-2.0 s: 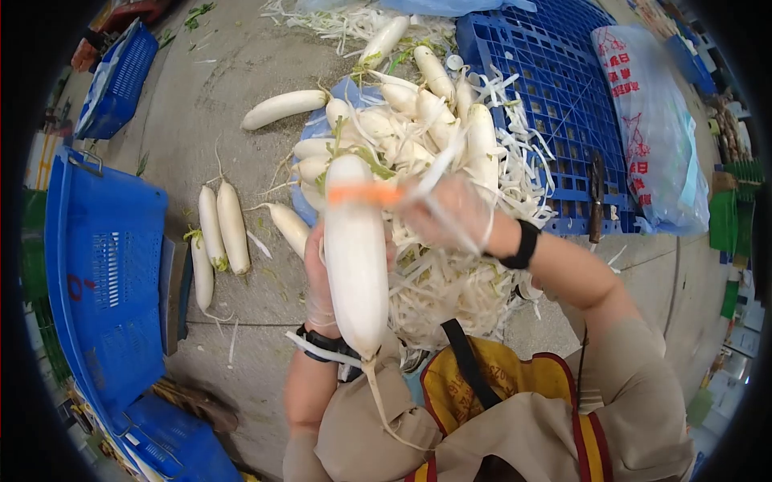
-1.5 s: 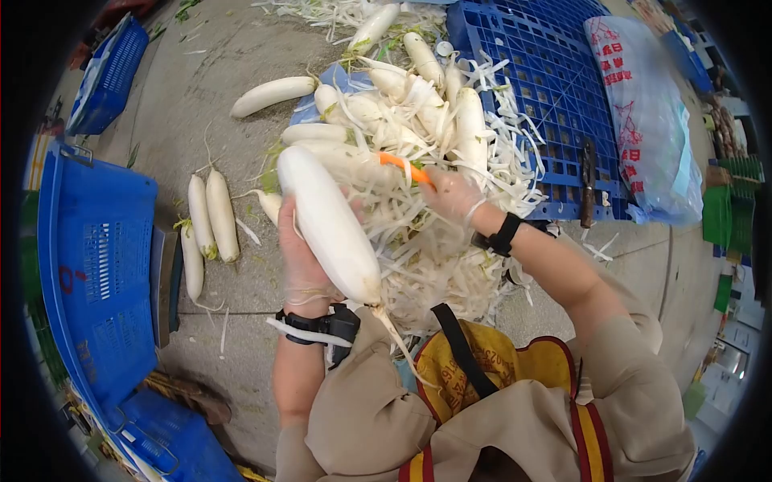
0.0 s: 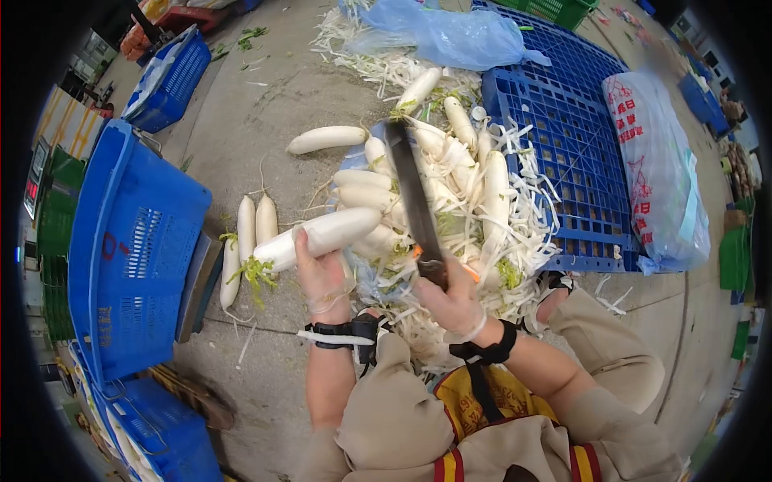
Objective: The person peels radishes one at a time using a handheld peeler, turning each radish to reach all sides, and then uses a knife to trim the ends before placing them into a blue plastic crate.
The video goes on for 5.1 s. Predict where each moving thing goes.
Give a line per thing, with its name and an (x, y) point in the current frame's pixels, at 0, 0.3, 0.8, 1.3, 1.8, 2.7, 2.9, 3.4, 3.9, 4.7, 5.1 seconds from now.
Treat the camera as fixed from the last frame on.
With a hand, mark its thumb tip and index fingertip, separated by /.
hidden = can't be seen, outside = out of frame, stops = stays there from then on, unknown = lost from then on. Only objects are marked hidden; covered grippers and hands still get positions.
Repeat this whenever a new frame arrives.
peeled white radish: (318, 237) (303, 235) (79, 155) hidden hidden hidden hidden hidden hidden hidden hidden
orange peeler: (449, 264) (449, 264) (449, 264) (449, 264) (433, 277) (443, 227) (444, 218) (464, 217) (364, 237) (438, 228) hidden
dark-bladed knife: (415, 202) (420, 244) (592, 202) (591, 217) stops
long-rooted white radish: (372, 199) (372, 199) (372, 199) (372, 199) (396, 229) (377, 266) (395, 261) (388, 270) (382, 281) (417, 270) (484, 209)
left hand: (299, 231)/(307, 221) (284, 233)/(294, 217) (66, 208)/(80, 190) (343, 217)/(331, 194) (386, 248)/(372, 219) (354, 292)/(352, 261) (377, 292)/(376, 262) (360, 326)/(358, 317) (385, 320)/(373, 305) (403, 289)/(405, 249) unknown
right hand: (413, 284)/(423, 267) (435, 290)/(435, 291) (582, 200)/(585, 200) (517, 234)/(518, 221) (456, 281)/(452, 272) (458, 249)/(458, 236) (465, 231)/(463, 215) (477, 230)/(475, 213) (384, 244)/(379, 238) (435, 249)/(426, 247) (478, 231)/(425, 214)

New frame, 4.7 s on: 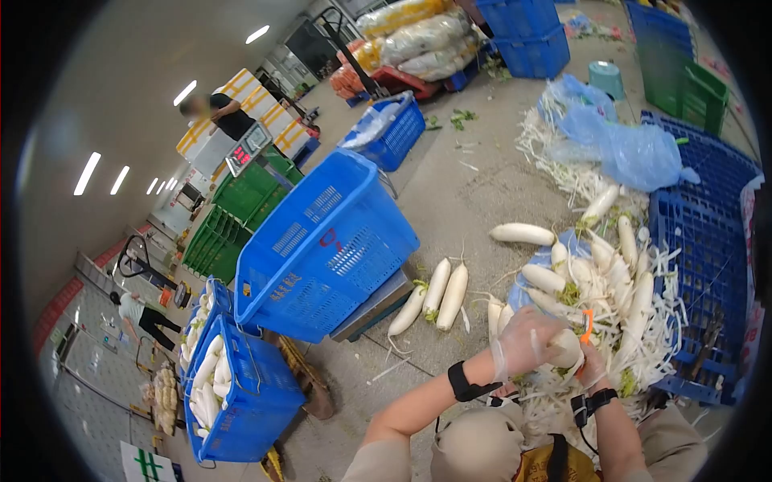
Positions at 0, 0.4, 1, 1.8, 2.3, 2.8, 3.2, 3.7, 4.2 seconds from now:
long-rooted white radish: (563, 348) (616, 308) (668, 345) (574, 330) (571, 323) (578, 324) (582, 327) (580, 329) (590, 336)
left hand: (553, 348)/(564, 322) (644, 377)/(671, 296) (694, 388)/(687, 348) (594, 366)/(554, 305) (583, 355)/(555, 313) (593, 359)/(561, 312) (594, 358)/(566, 316) (592, 362)/(568, 320) (599, 369)/(573, 315)
right hand: (580, 342)/(575, 339) (608, 319)/(582, 302) (603, 342)/(579, 316) (577, 343)/(564, 333) (564, 350)/(553, 344) (565, 350)/(553, 342) (567, 352)/(550, 344) stops

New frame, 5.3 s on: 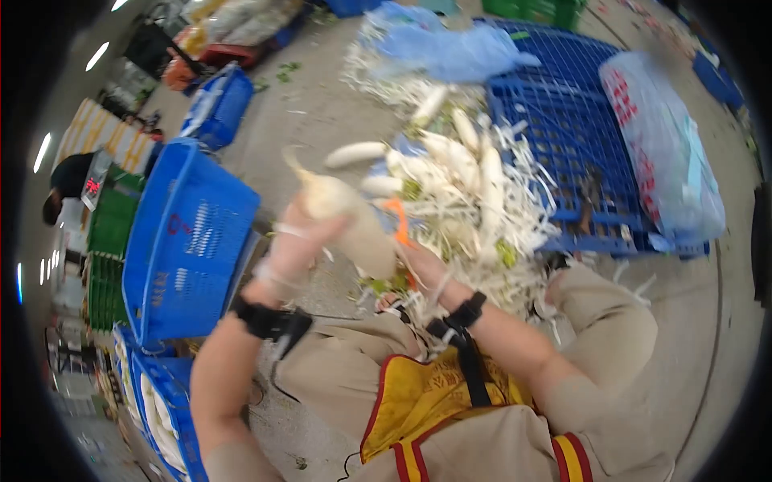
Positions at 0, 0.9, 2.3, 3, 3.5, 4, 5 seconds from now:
orange peeler: (399, 224) (401, 218) (406, 216) (410, 216) (411, 227) (387, 241) (413, 226)
long-rooted white radish: (350, 224) (386, 227) (382, 232) (379, 237) (373, 261) (374, 262) (370, 241)
left hand: (348, 217)/(343, 193) (387, 247)/(372, 226) (384, 252)/(368, 231) (379, 257)/(359, 240) (367, 286)/(348, 271) (374, 290)/(354, 271) (371, 258)/(353, 245)
right hand: (395, 241)/(382, 245) (409, 233)/(409, 231) (416, 224)/(424, 228) (419, 226)/(427, 230) (416, 235)/(422, 238) (399, 246)/(406, 249) (420, 235)/(428, 237)

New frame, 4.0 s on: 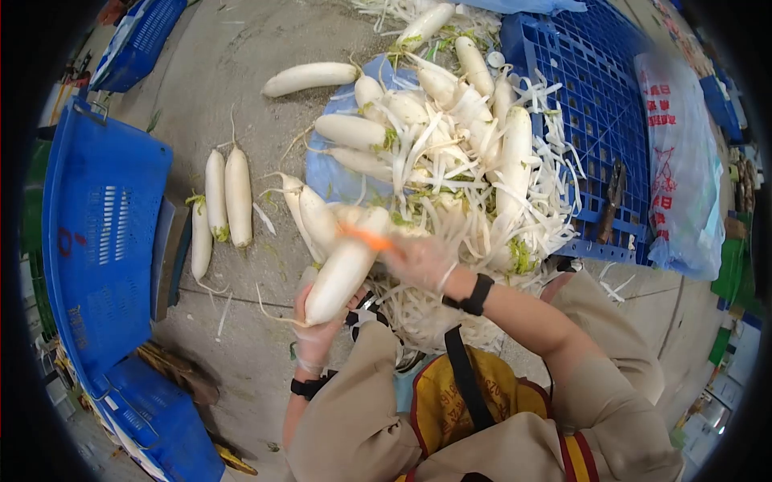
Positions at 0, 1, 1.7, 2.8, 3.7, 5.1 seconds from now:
orange peeler: (367, 237) (399, 205) (360, 247) (362, 233) (387, 204) (334, 276)
long-rooted white radish: (345, 268) (345, 249) (358, 239) (341, 267) (343, 264) (346, 245)
left hand: (348, 311)/(316, 283) (350, 283)/(314, 252) (362, 274)/(333, 241) (346, 303)/(314, 273) (343, 301)/(321, 271) (354, 273)/(320, 243)
right hand: (388, 252)/(393, 248) (411, 222)/(419, 221) (384, 264)/(391, 257) (375, 263)/(380, 255) (404, 225)/(407, 224) (366, 288)/(376, 285)

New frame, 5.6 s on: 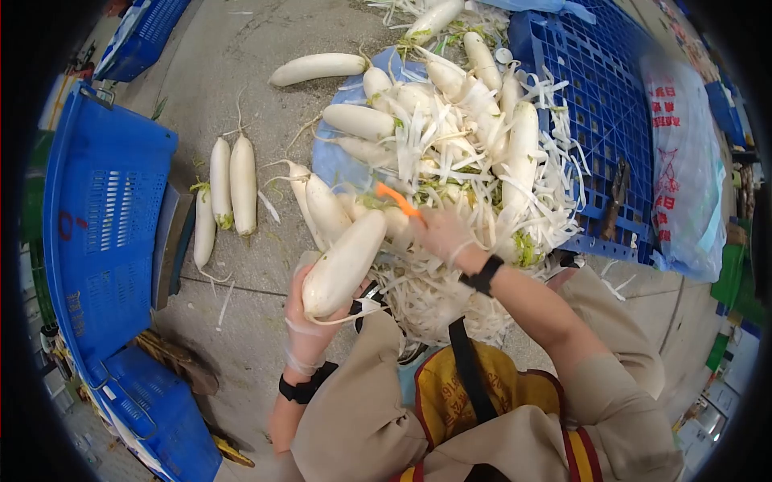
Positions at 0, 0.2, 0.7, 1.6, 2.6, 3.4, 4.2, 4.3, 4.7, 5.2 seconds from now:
orange peeler: (397, 200) (360, 249) (398, 205) (345, 279) (399, 204) (377, 237) (350, 292) (377, 234) (412, 197) (399, 210)
long-rooted white radish: (345, 263) (348, 263) (350, 261) (352, 246) (356, 255) (352, 249) (363, 246) (369, 242) (367, 237) (357, 258)
left hand: (351, 296)/(318, 264) (352, 296)/(320, 263) (351, 295)/(323, 262) (363, 278)/(330, 242) (364, 287)/(328, 250) (362, 279)/(329, 243) (372, 285)/(344, 242) (375, 281)/(349, 238) (368, 280)/(344, 242) (352, 292)/(331, 256)
right hand: (407, 226)/(411, 223) (385, 267)/(387, 262) (411, 219)/(419, 222) (378, 298)/(382, 286) (414, 220)/(420, 220) (392, 252)/(395, 244) (389, 294)/(401, 286) (398, 260)/(406, 252) (419, 214)/(427, 214) (418, 224)/(425, 221)

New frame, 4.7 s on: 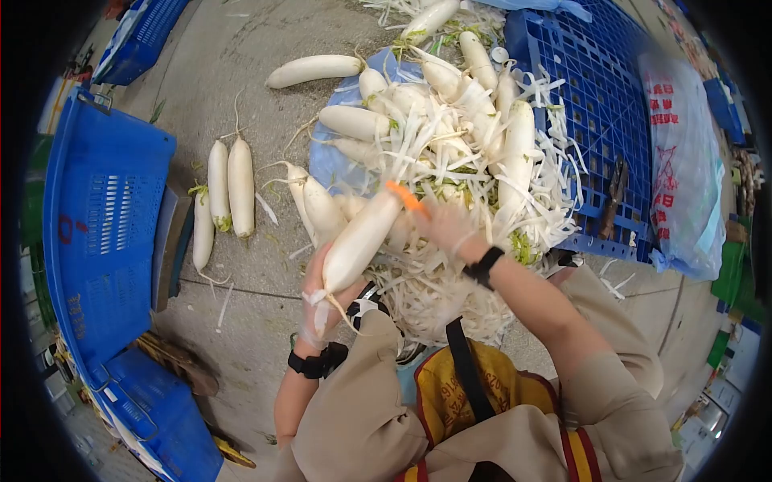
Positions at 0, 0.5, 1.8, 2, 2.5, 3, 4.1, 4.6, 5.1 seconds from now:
orange peeler: (408, 198) (395, 211) (335, 285) (372, 235) (371, 243) (409, 202) (336, 294) (368, 240) (376, 223)
long-rooted white radish: (362, 239) (353, 259) (358, 237) (364, 234) (348, 258) (352, 263) (351, 248) (359, 238) (339, 266)
left hand: (364, 281)/(340, 243) (348, 293)/(327, 258) (368, 265)/(335, 233) (372, 264)/(342, 233) (358, 289)/(324, 255) (350, 301)/(321, 269) (364, 273)/(327, 234) (371, 270)/(339, 232) (356, 292)/(323, 259)
right hand: (415, 214)/(423, 215) (413, 224)/(421, 221) (372, 293)/(374, 278) (391, 255)/(399, 250) (388, 260)/(391, 256) (416, 216)/(425, 221) (376, 308)/(376, 297) (393, 254)/(400, 253) (401, 243)/(410, 245)

